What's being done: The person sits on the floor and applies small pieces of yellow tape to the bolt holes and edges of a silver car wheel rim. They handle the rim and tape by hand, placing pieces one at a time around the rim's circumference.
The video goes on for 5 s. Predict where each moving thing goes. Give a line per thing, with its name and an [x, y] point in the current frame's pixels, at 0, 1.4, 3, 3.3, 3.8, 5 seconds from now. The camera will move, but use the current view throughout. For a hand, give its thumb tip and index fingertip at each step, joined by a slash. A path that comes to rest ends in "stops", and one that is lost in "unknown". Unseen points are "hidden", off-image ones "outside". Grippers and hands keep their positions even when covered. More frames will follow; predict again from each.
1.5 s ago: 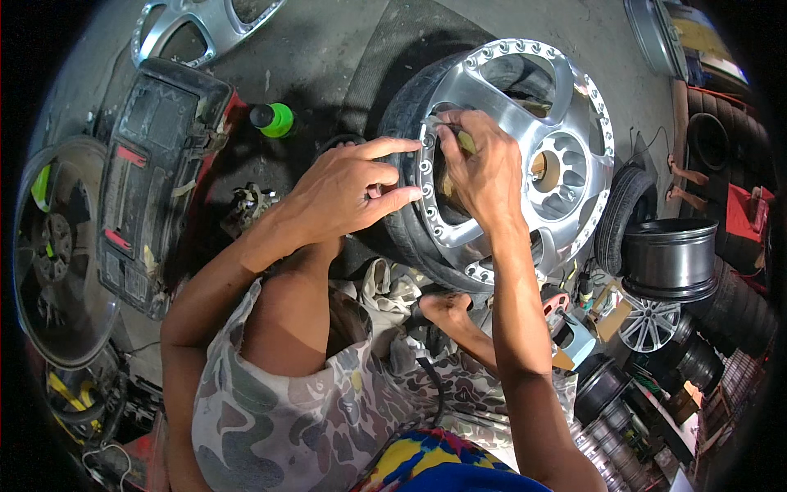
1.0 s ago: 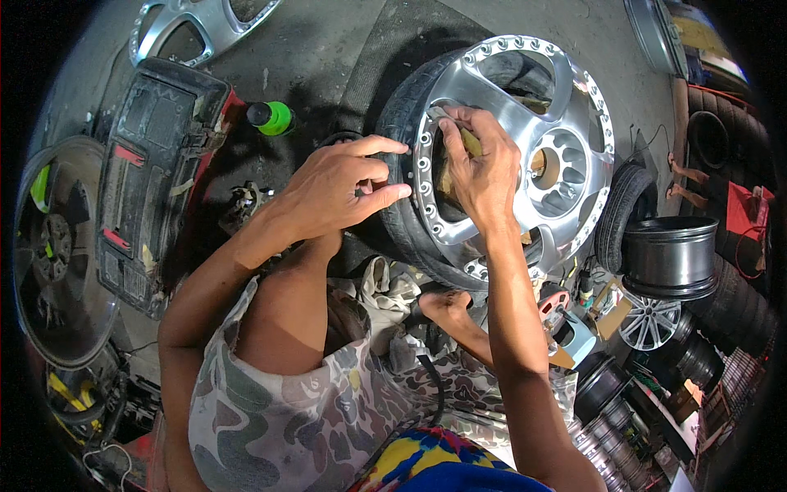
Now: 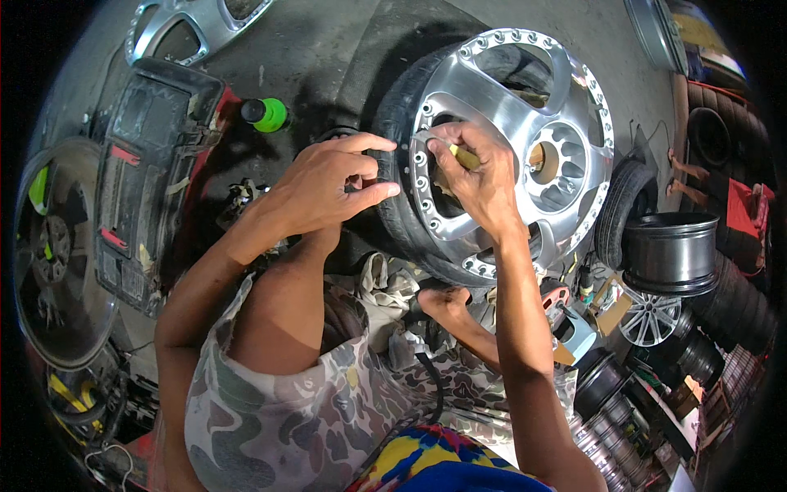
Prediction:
small yellow-handled blade tool: [453, 150] [447, 180] [444, 211] [439, 220] [444, 232] [461, 255]
left hand: [387, 193]/[349, 190] [376, 196]/[345, 186] [369, 197]/[341, 185] [369, 197]/[341, 185] [377, 198]/[343, 186] [387, 201]/[363, 197]
right hand: [432, 145]/[437, 136] [435, 178]/[434, 170] [449, 217]/[443, 209] [446, 220]/[440, 211] [454, 229]/[446, 220] [457, 262]/[464, 260]

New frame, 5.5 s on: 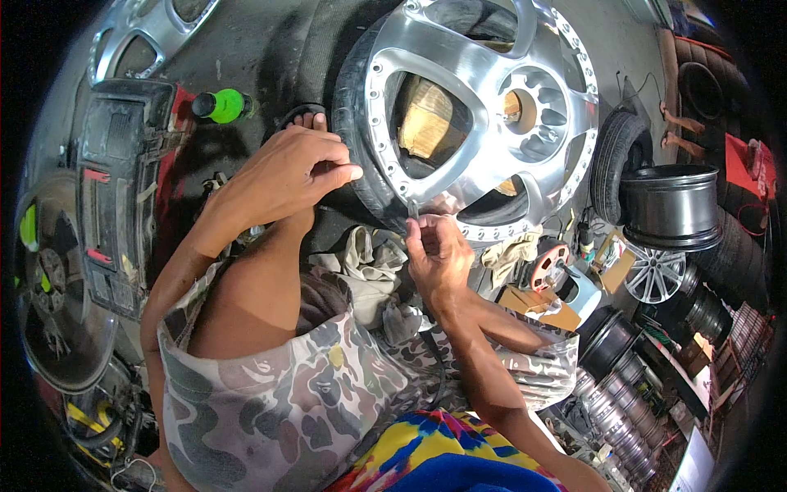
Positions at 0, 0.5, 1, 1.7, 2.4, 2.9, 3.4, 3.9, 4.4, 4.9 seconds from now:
small yellow-handled blade tool: [416, 219] [512, 196] [537, 173] [511, 154] [516, 148] [478, 191] [429, 223] [501, 174] [513, 121] [516, 138]
left hand: [348, 173]/[330, 169] [397, 211]/[386, 198] [457, 218]/[422, 192] [423, 223]/[385, 205] [418, 222]/[378, 204] [404, 210]/[366, 191] [393, 202]/[358, 181] [393, 202]/[380, 193] [390, 189]/[370, 187] [392, 189]/[360, 183]
right hand: [409, 225]/[419, 225] [499, 189]/[505, 187] [528, 160]/[532, 158] [497, 151]/[504, 144] [502, 145]/[508, 137] [468, 196]/[475, 178] [426, 224]/[432, 210] [478, 177]/[483, 163] [498, 123]/[503, 112] [500, 141]/[505, 128]

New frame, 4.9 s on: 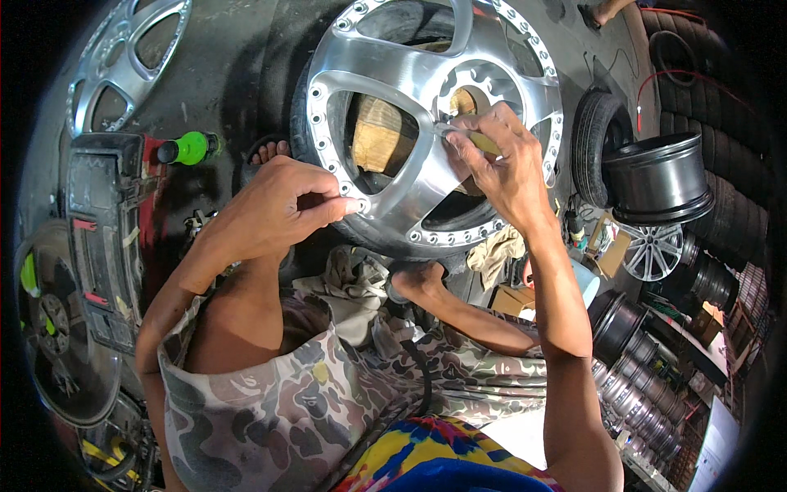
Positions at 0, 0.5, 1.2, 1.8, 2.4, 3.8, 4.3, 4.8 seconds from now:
small yellow-handled blade tool: [471, 137] [446, 202] [477, 210] [398, 208] [377, 57] [361, 50] stops
left hand: [350, 208]/[321, 206] [337, 150]/[347, 106] [385, 156]/[369, 92] [366, 194]/[360, 189] [330, 122]/[327, 137] [347, 105]/[330, 114] [352, 114]/[332, 119] [349, 129]/[330, 130]
right hand: [454, 143]/[458, 129] [429, 209]/[438, 187] [471, 216]/[467, 210] [383, 215]/[386, 204] [370, 60]/[384, 58] [356, 57]/[363, 37] [361, 52]/[362, 34] [363, 52]/[358, 39]

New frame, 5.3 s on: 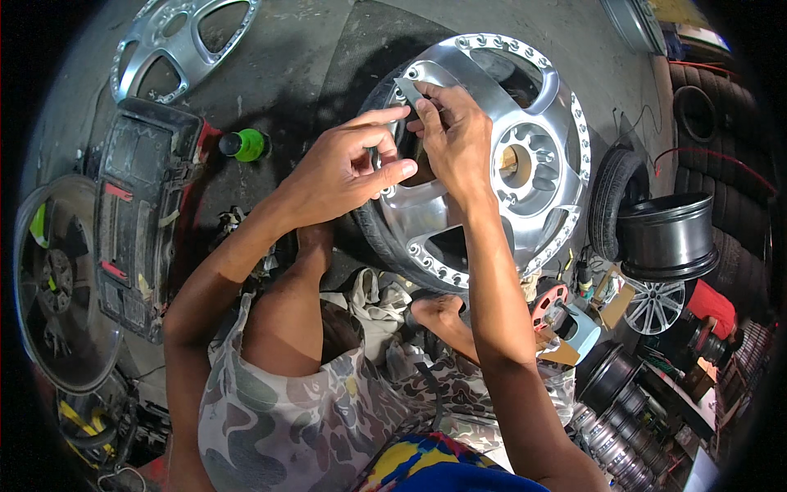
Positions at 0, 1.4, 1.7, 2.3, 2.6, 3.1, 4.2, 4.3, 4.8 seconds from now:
small yellow-handled blade tool: [417, 100] [421, 104] [420, 116] [420, 129] [417, 134] [415, 143] [408, 157] [409, 162] [409, 180]
left hand: [403, 169]/[382, 169] [346, 171]/[345, 194] [345, 169]/[341, 188] stops
right hand: [424, 103]/[420, 90] [410, 95]/[420, 93] [405, 107]/[414, 105] [400, 121]/[407, 120] [398, 130]/[405, 126] [396, 139]/[406, 137] [403, 161]/[402, 150] [402, 167]/[402, 156] [406, 188]/[404, 175]

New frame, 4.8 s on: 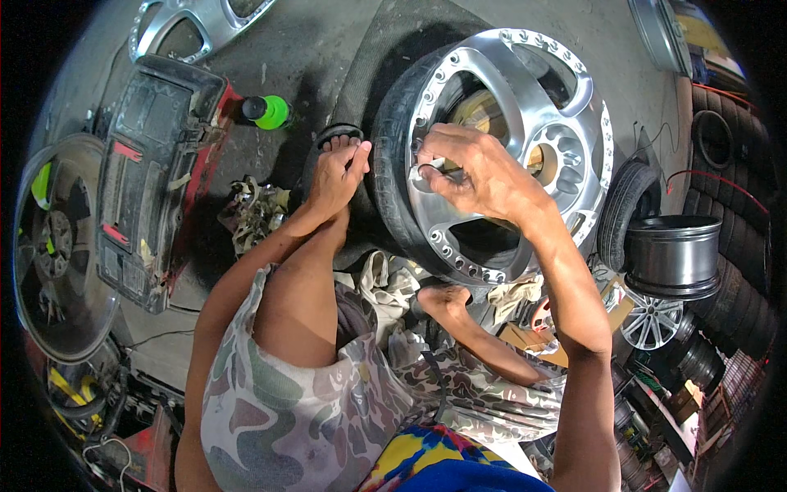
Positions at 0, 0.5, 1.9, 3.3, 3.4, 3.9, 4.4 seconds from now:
small yellow-handled blade tool: [437, 165] [434, 171] [466, 240] [539, 177] [538, 178] [527, 191] [511, 205]
left hand: [366, 149]/[362, 166] [368, 150]/[364, 168] [397, 174]/[404, 160] [386, 163]/[397, 147] [386, 163]/[397, 147] [385, 167]/[397, 149] [391, 172]/[395, 156]
right hand: [433, 174]/[432, 160] [434, 185]/[430, 166] [461, 248]/[465, 239] [528, 169]/[532, 155] [526, 172]/[530, 158] [513, 186]/[518, 168] [497, 196]/[504, 178]

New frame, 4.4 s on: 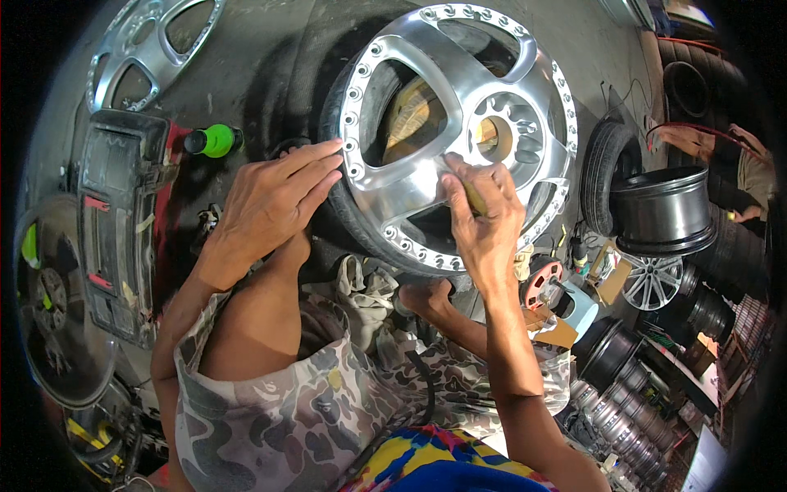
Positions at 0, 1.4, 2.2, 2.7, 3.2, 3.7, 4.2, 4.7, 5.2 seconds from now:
small yellow-handled blade tool: [465, 187] [412, 217] [377, 214] [354, 213] [365, 256] [478, 206] [492, 214] [531, 213] [414, 259]
left hand: [333, 177]/[335, 160] [324, 178]/[331, 161] [319, 175]/[325, 157] [323, 179]/[325, 163] [340, 215]/[334, 219] [433, 221]/[428, 222] [375, 90]/[344, 93] [366, 193]/[357, 200] [403, 262]/[396, 251]
right hand: [449, 180]/[454, 160] [401, 213]/[408, 197] [368, 217]/[381, 199] [353, 210]/[367, 190] [362, 256]/[368, 244] [481, 193]/[480, 189] [473, 212]/[498, 202] [510, 207]/[532, 203] [409, 268]/[400, 259]

